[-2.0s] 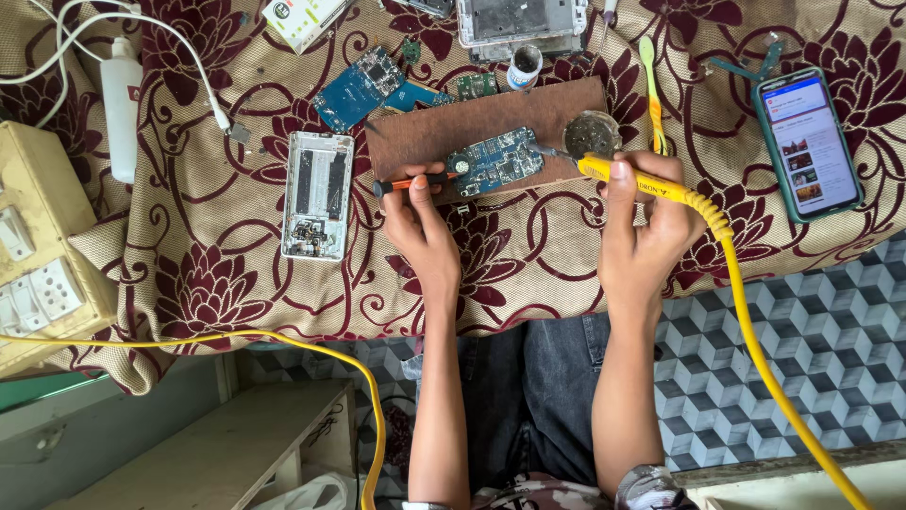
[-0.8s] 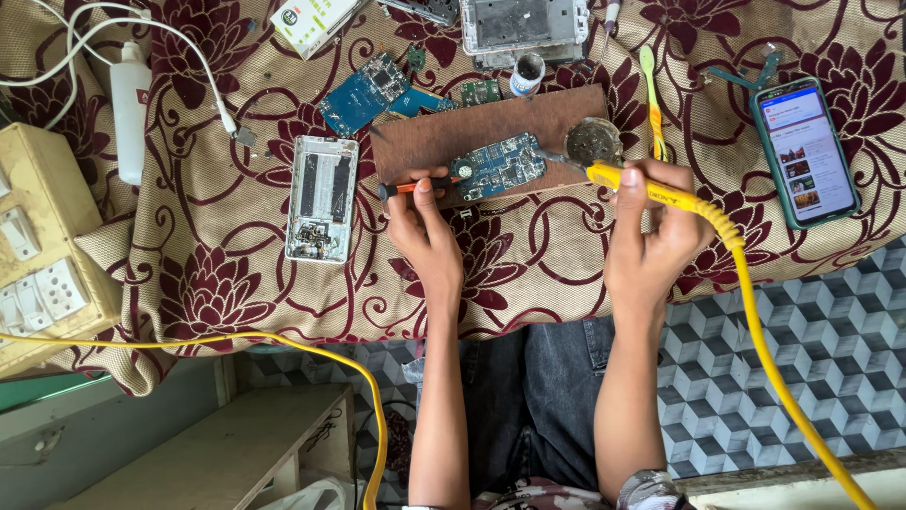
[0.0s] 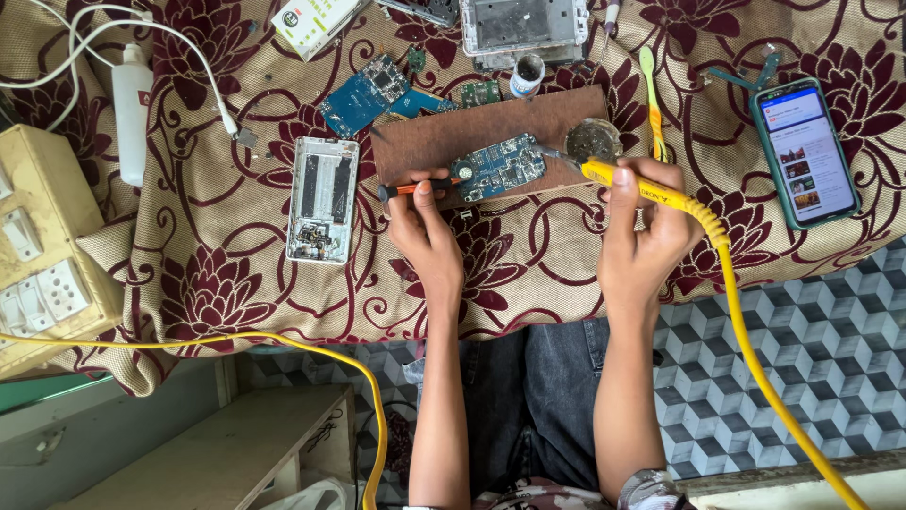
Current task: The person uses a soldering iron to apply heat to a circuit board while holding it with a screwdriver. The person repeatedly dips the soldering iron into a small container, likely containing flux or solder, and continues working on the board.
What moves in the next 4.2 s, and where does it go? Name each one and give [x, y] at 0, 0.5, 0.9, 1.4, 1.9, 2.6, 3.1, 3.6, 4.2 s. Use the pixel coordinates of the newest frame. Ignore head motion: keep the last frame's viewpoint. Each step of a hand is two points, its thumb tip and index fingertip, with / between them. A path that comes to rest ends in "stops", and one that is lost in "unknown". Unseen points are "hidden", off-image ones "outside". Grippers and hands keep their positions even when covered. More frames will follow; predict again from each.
right hand: [624, 168]/[621, 166] [626, 165]/[622, 167] [635, 163]/[631, 159] [634, 165]/[629, 162] [643, 165]/[638, 160] [638, 163]/[630, 160] [629, 166]/[624, 164] [621, 167]/[617, 165] [634, 166]/[629, 161]

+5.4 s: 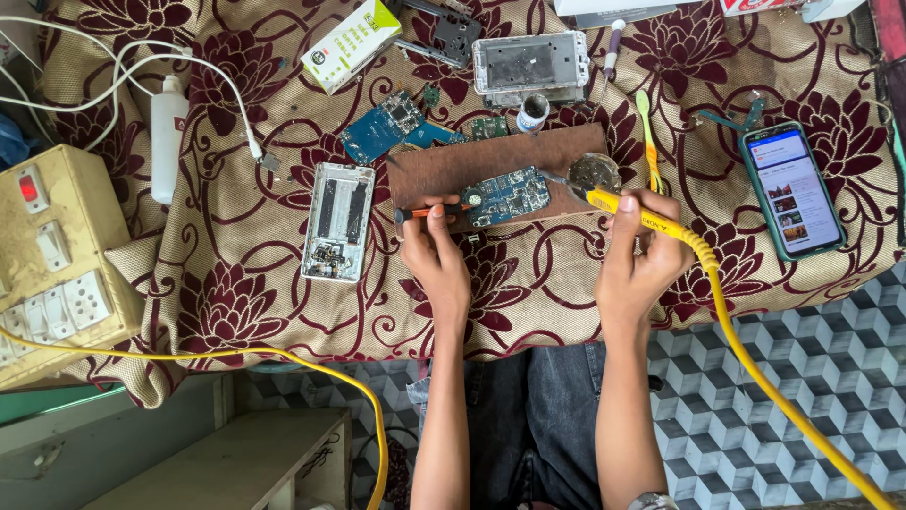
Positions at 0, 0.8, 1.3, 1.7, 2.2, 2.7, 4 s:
yellow soldering iron: [640, 215] [638, 215] [632, 220] [614, 218] [622, 217] [621, 218] [607, 225]
right hand: [627, 198]/[624, 195] [629, 201]/[623, 199] [621, 205]/[616, 203] [598, 208]/[600, 199] [608, 205]/[606, 199] [608, 204]/[608, 196] [596, 212]/[599, 205]

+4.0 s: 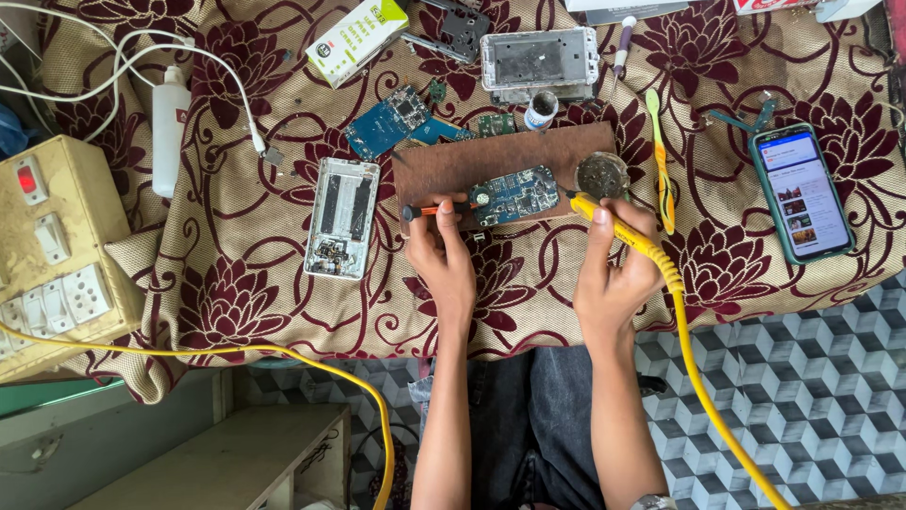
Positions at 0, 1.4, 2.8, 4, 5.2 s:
yellow soldering iron: [614, 225] [625, 225] [632, 211] [640, 195] [620, 206]
right hand: [604, 212]/[606, 205] [614, 209]/[617, 202] [624, 192]/[624, 190] [628, 174]/[625, 179] [611, 185]/[606, 189]

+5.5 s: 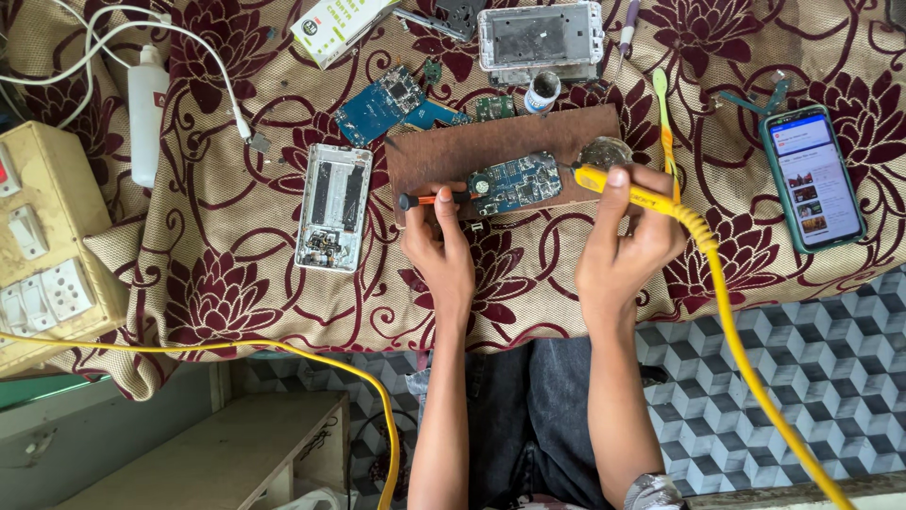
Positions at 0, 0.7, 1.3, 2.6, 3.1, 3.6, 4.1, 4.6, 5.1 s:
yellow soldering iron: [630, 193] [636, 192] [629, 193] [718, 193] [726, 194] [724, 194] [727, 196] [740, 200] [636, 200]
right hand: [620, 172]/[617, 172] [626, 173]/[618, 178] [623, 175]/[619, 178] [715, 170]/[695, 186] [727, 173]/[706, 187] [724, 169]/[701, 189] [730, 172]/[707, 189] [744, 180]/[723, 187] [624, 184]/[616, 183]

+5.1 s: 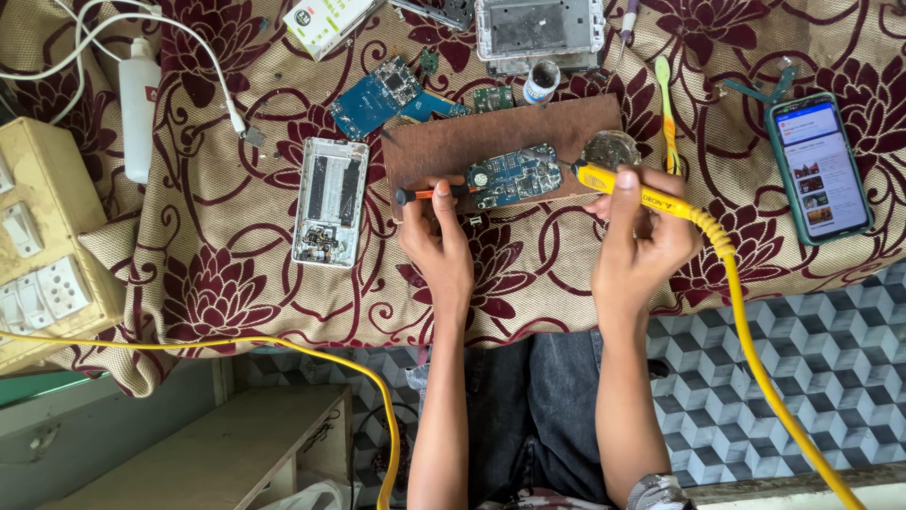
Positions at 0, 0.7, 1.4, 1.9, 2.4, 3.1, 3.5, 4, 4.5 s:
yellow soldering iron: [637, 193] [630, 194] [647, 192] [656, 194] [651, 195] [652, 195] [647, 195] [637, 195] [632, 197]
right hand: [625, 176]/[617, 175] [616, 180]/[611, 177] [637, 174]/[628, 174] [649, 175]/[638, 173] [644, 177]/[635, 173] [643, 176]/[634, 172] [638, 176]/[630, 172] [626, 177]/[618, 173] [618, 179]/[610, 175]

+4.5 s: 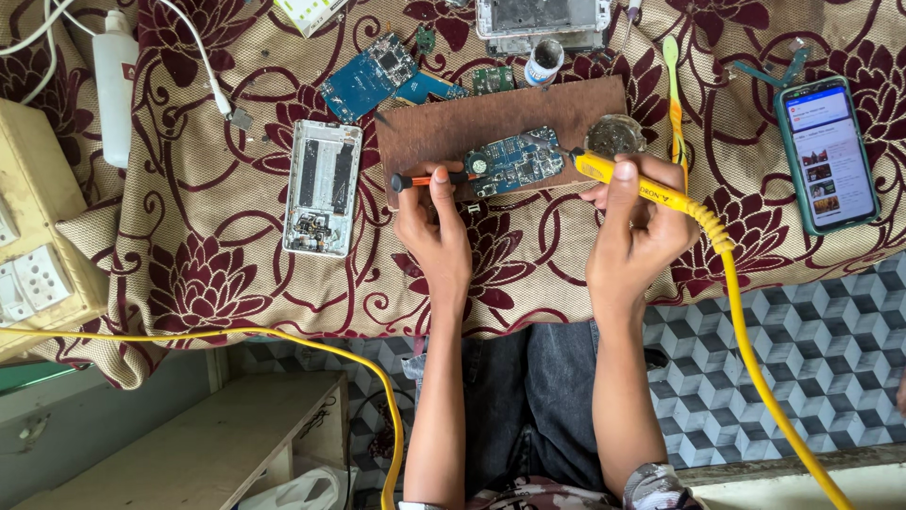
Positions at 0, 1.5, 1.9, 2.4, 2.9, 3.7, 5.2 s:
yellow soldering iron: [637, 184] [653, 185] [643, 187] [644, 193] [652, 193] [658, 194] [668, 194]
right hand: [623, 166]/[614, 162] [643, 164]/[631, 158] [630, 169]/[624, 165] [632, 169]/[624, 172] [642, 168]/[635, 171] [648, 170]/[640, 171] [660, 167]/[651, 174]

